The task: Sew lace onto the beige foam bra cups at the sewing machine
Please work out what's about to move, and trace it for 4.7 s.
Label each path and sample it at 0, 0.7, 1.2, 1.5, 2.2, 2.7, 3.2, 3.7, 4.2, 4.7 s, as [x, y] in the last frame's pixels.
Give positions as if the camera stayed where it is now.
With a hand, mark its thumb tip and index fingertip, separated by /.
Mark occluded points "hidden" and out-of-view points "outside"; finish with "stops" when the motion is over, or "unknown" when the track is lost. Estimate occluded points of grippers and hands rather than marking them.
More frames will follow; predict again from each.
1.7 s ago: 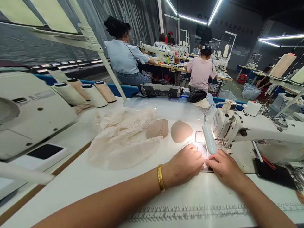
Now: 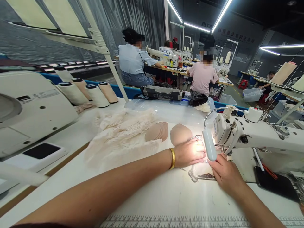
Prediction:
beige foam bra cup with lace: [202, 158] [202, 155] [194, 172] [185, 185] [189, 200] [195, 193] [195, 190] [204, 192] [209, 184] [210, 180]
left hand: [203, 160]/[203, 158] [202, 154]/[200, 156] [173, 172]/[185, 169] [181, 203]/[190, 216] [190, 183]/[198, 174] [188, 172]/[196, 172] [195, 174]/[199, 172] [187, 200]/[192, 213] [187, 184]/[201, 189] [188, 181]/[202, 186]
right hand: [216, 165]/[208, 164] [216, 165]/[208, 161] [202, 173]/[206, 159] [206, 186]/[209, 169] [203, 195]/[208, 168] [205, 189]/[213, 169] [203, 195]/[212, 169] [209, 174]/[203, 182] [216, 167]/[208, 170] [218, 165]/[210, 167]

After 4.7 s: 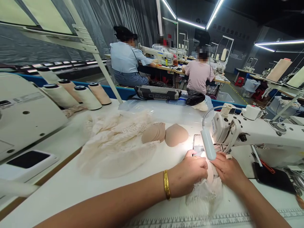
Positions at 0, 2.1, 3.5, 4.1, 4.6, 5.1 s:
beige foam bra cup with lace: [210, 179] [200, 167] [204, 162] [202, 159] [202, 156] [202, 154]
left hand: [188, 181]/[202, 185] [190, 163]/[199, 163] [193, 159]/[199, 164] [194, 158]/[201, 162] [193, 160]/[200, 163] [194, 159]/[202, 161]
right hand: [217, 163]/[210, 166] [222, 159]/[216, 156] [215, 162]/[209, 159] [218, 160]/[212, 156] [220, 156]/[218, 156] [221, 158]/[219, 158]

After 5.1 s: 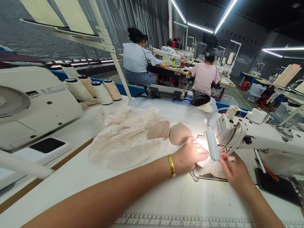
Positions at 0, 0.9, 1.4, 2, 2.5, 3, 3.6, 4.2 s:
beige foam bra cup with lace: [204, 155] [203, 145] [200, 140] stops
sheer cream lace piece: hidden hidden hidden [141, 150] [173, 221] [182, 202] [182, 196] [181, 190]
dark metal thread snips: [228, 164] hidden hidden [252, 191] stops
left hand: [196, 159]/[204, 162] [204, 165]/[199, 168] [206, 163]/[203, 163] [141, 160]/[141, 161] [181, 195]/[184, 178] [180, 172]/[166, 178] [179, 165]/[174, 163] [154, 129]/[159, 129]
right hand: [223, 160]/[221, 160] [216, 166]/[211, 167] [218, 164]/[214, 163] [195, 190]/[192, 190] [181, 193]/[185, 192] [197, 175]/[198, 181] [202, 167]/[199, 174] [200, 165]/[200, 163]

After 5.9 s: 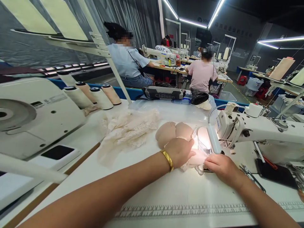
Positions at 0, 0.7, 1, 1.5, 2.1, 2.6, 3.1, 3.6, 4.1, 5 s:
beige foam bra cup: [196, 158] [204, 160] [204, 160] [204, 160] [206, 159] [207, 155] [208, 154] [202, 146] [195, 181] [208, 193]
sheer cream lace piece: [192, 162] [201, 165] [200, 164] [200, 164] [195, 152] [190, 145] [187, 145] [181, 143] [189, 176] [203, 193]
left hand: [193, 152]/[191, 151] [201, 162]/[198, 167] [202, 162]/[202, 165] [203, 162]/[200, 165] [205, 158]/[204, 161] [207, 154]/[206, 158] [207, 154]/[207, 159] [202, 152]/[204, 153] [191, 176]/[192, 172] [192, 177]/[204, 182]
right hand: [211, 163]/[207, 170] [216, 163]/[208, 166] [215, 165]/[206, 168] [215, 167]/[206, 169] [215, 161]/[212, 165] [217, 158]/[213, 160] [217, 158]/[213, 160] [215, 157]/[213, 159] [203, 189]/[209, 166] [215, 197]/[217, 180]

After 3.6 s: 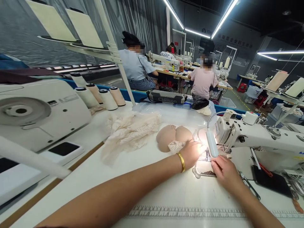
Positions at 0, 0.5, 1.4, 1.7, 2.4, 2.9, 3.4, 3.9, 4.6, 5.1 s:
beige foam bra cup: [200, 151] [192, 185] [203, 197] [200, 196] [198, 192] [199, 191] [211, 192] [207, 172] [210, 166] [209, 163]
sheer cream lace piece: [181, 147] [187, 179] [199, 196] [196, 194] [196, 189] [197, 188] [212, 204] [205, 191] [208, 184] [208, 176]
left hand: [200, 156]/[202, 157] [188, 178]/[189, 175] [189, 178]/[201, 185] [196, 174]/[199, 176] [198, 172]/[199, 174] [199, 171]/[201, 171] [203, 223]/[203, 223] [197, 181]/[200, 185] [199, 176]/[202, 180] [198, 169]/[197, 172]
right hand: [213, 162]/[210, 163] [199, 192]/[207, 170] [211, 201]/[213, 184] [209, 194]/[210, 180] [212, 185]/[211, 178] [211, 184]/[213, 175] [212, 181]/[210, 170] [219, 166]/[212, 172] [220, 164]/[211, 163] [220, 163]/[211, 164]

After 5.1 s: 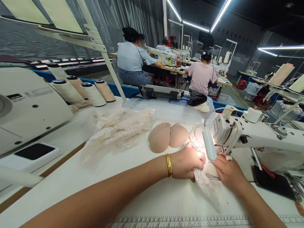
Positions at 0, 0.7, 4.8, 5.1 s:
beige foam bra cup: [207, 163] [203, 157] [200, 145] [198, 143]
sheer cream lace piece: [206, 179] [206, 171] [205, 164] [204, 161]
left hand: [195, 171]/[194, 175] [193, 163]/[192, 169] [201, 162]/[202, 163] [197, 166]/[198, 169]
right hand: [219, 164]/[210, 165] [214, 174]/[208, 180] [220, 158]/[216, 159] [219, 167]/[211, 169]

